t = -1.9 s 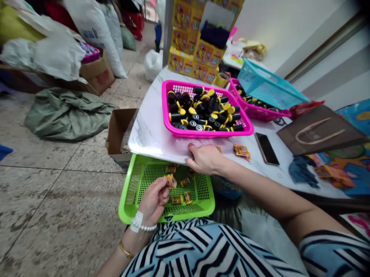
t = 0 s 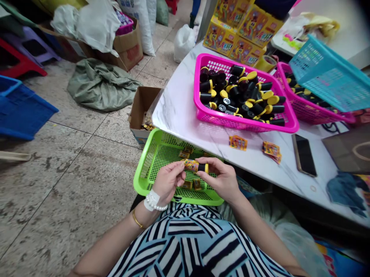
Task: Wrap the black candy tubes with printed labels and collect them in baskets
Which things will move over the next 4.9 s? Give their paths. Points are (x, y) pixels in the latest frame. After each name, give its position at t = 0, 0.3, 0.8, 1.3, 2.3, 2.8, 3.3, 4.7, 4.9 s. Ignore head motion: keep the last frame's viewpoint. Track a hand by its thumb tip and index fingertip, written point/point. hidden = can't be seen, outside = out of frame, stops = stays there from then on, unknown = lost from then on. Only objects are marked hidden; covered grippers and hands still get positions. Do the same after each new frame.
black candy tube with yellow cap: (202, 167) (197, 171) (199, 167) (196, 169) (193, 172) (191, 177) (192, 180) (192, 192) (170, 181)
yellow printed sleeve label: (191, 165) (188, 169) (192, 165) (194, 168) (192, 171) (191, 175) (191, 178) (192, 191) (171, 179)
left hand: (186, 163)/(187, 165) (190, 170)/(190, 169) (198, 169)/(196, 162) (193, 161)/(194, 167) (193, 170)/(192, 170) (195, 178)/(196, 173) (195, 177)/(194, 178) (197, 180)/(194, 191) (178, 174)/(174, 175)
right hand: (199, 173)/(199, 163) (198, 177)/(194, 165) (204, 173)/(205, 162) (202, 175)/(202, 164) (200, 177)/(198, 169) (198, 183)/(196, 172) (198, 180)/(197, 177) (201, 195)/(196, 186) (233, 171)/(230, 165)

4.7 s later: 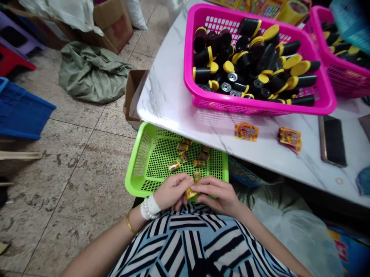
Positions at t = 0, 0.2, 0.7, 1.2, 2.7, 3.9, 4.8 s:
black candy tube with yellow cap: (190, 192) (167, 178) (159, 146) stops
black candy tube with yellow cap: hidden hidden hidden hidden hidden (223, 161) (210, 159)
yellow printed sleeve label: (190, 192) (167, 178) hidden hidden hidden hidden hidden
yellow printed sleeve label: hidden hidden (244, 125) (248, 128) (197, 148) (196, 157) (196, 157)
left hand: (195, 179)/(192, 190) (175, 172)/(171, 172) (207, 177)/(204, 167) (251, 132)/(234, 126) (193, 149)/(195, 151) (192, 154)/(192, 155) (196, 153)/(194, 157)
right hand: (200, 196)/(193, 187) (238, 169)/(234, 162) (250, 128)/(246, 125) (256, 135)/(251, 134) (203, 151)/(201, 157) (229, 167)/(224, 150) (209, 165)/(212, 154)

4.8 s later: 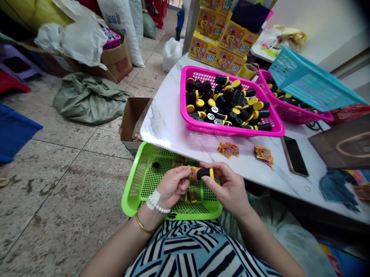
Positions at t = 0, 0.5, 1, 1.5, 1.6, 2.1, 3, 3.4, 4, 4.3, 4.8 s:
black candy tube with yellow cap: (205, 174) (206, 175) (201, 178) (196, 182) (195, 183) (195, 181) (194, 182) (192, 185) stops
yellow printed sleeve label: (193, 173) (194, 174) (193, 177) (192, 182) (193, 182) (193, 181) (195, 182) (190, 186) (186, 185) (191, 186) (189, 184)
left hand: (193, 169)/(191, 173) (192, 170)/(192, 175) (191, 173)/(187, 169) (202, 188)/(200, 181) (200, 182)/(200, 178) (200, 185)/(199, 178) (196, 187)/(196, 178) (196, 190)/(194, 184) (191, 189)/(190, 182) (193, 191)/(195, 182) (194, 189)/(192, 176)
right hand: (204, 179)/(205, 169) (203, 180)/(208, 171) (199, 185)/(203, 173) (203, 190)/(203, 175) (203, 190)/(202, 180) (200, 188)/(200, 177) (201, 184)/(198, 181) (196, 188)/(195, 178) (196, 191)/(194, 181) (197, 186)/(195, 182) (197, 187)/(196, 181)

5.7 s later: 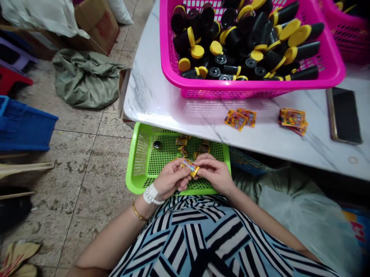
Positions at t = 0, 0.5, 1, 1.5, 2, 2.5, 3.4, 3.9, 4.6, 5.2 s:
black candy tube with yellow cap: (190, 168) (182, 164) hidden hidden hidden hidden (181, 174) (181, 174) hidden hidden
black candy tube with yellow cap: hidden hidden hidden hidden hidden hidden (178, 40) (200, 6) hidden hidden
yellow printed sleeve label: hidden hidden (221, 134) (202, 166) (198, 169) (188, 153) (168, 160) (173, 159) hidden hidden
left hand: (192, 166)/(191, 168) (188, 164)/(180, 153) (209, 151)/(206, 148) (201, 154)/(198, 160) (189, 166)/(193, 165) (184, 157)/(186, 159) (162, 158)/(166, 160) (168, 160)/(171, 161) unknown
right hand: (197, 173)/(195, 166) (222, 152)/(219, 140) (227, 139)/(223, 136) (204, 160)/(207, 168) (202, 159)/(203, 174) (192, 157)/(194, 166) (183, 50)/(174, 33) (201, 38)/(187, 5) (206, 158)/(197, 151) unknown

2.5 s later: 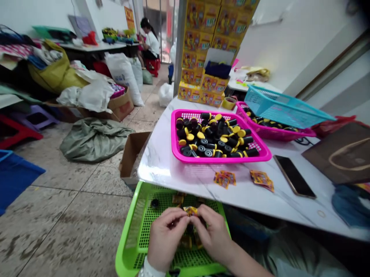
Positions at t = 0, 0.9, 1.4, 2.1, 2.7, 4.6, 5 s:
black candy tube with yellow cap: hidden (182, 134) (196, 133) hidden hidden (239, 215) (253, 215)
yellow printed sleeve label: (191, 212) (174, 220) (178, 219) hidden hidden hidden (226, 207)
left hand: (188, 216)/(189, 218) (170, 217)/(171, 221) (175, 219)/(176, 221) unknown
right hand: (195, 216)/(197, 227) (185, 138)/(181, 131) (197, 143)/(190, 131) (207, 216)/(199, 209) unknown

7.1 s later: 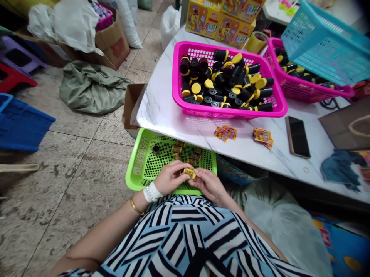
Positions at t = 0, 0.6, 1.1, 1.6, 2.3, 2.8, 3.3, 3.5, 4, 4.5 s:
black candy tube with yellow cap: (189, 173) (187, 172) (196, 182) (196, 180) (204, 185) (198, 181) (196, 172) (197, 174) (196, 185) (189, 170)
yellow printed sleeve label: (188, 173) (185, 170) (195, 181) (195, 176) (204, 181) (198, 177) (197, 169) (197, 172) (195, 182) (190, 171)
left hand: (190, 178)/(193, 170) (191, 172)/(186, 178) (198, 174)/(195, 182) (199, 170)/(191, 185) (204, 174)/(198, 190) (203, 172)/(197, 182) (197, 167)/(194, 178) (200, 176)/(194, 177) (203, 179)/(198, 179) (198, 172)/(195, 168)
right hand: (195, 172)/(191, 174) (193, 175)/(192, 172) (199, 187)/(200, 184) (198, 185)/(198, 181) (206, 188)/(205, 185) (202, 184)/(201, 182) (200, 175)/(199, 175) (202, 180)/(201, 176) (204, 182)/(204, 182) (218, 137)/(218, 139)

